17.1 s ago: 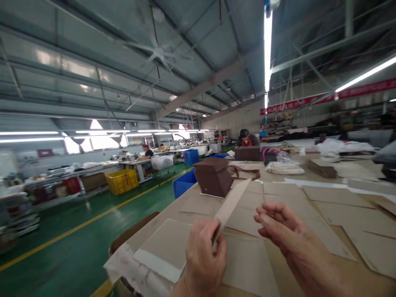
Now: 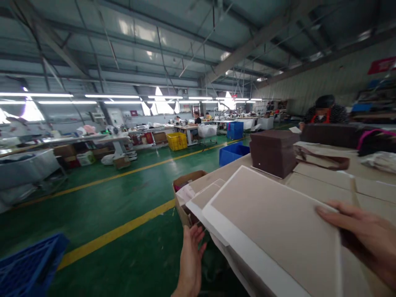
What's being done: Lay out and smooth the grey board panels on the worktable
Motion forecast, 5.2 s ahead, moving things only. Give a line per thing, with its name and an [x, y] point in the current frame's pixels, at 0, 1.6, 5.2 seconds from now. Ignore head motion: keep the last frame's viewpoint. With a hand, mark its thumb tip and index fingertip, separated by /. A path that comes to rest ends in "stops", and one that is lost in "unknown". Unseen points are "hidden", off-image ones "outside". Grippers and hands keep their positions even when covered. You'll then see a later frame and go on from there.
grey board panel with white backing: [275, 231] [215, 219] [256, 182]
left hand: [187, 225]/[200, 224] [202, 221]/[197, 214] [254, 213]/[253, 212]
right hand: [301, 203]/[296, 211] [243, 191]/[242, 190] outside

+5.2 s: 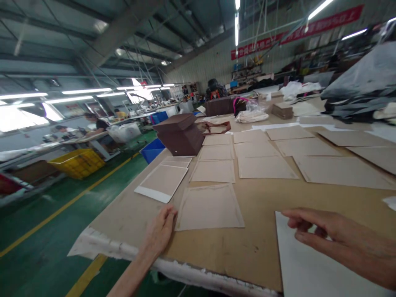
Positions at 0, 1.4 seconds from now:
grey board panel with glued edges: [209, 206] [198, 214]
left hand: [173, 210]/[176, 208] [169, 221]/[162, 213]
right hand: [297, 238]/[286, 219] [221, 250]/[214, 220]

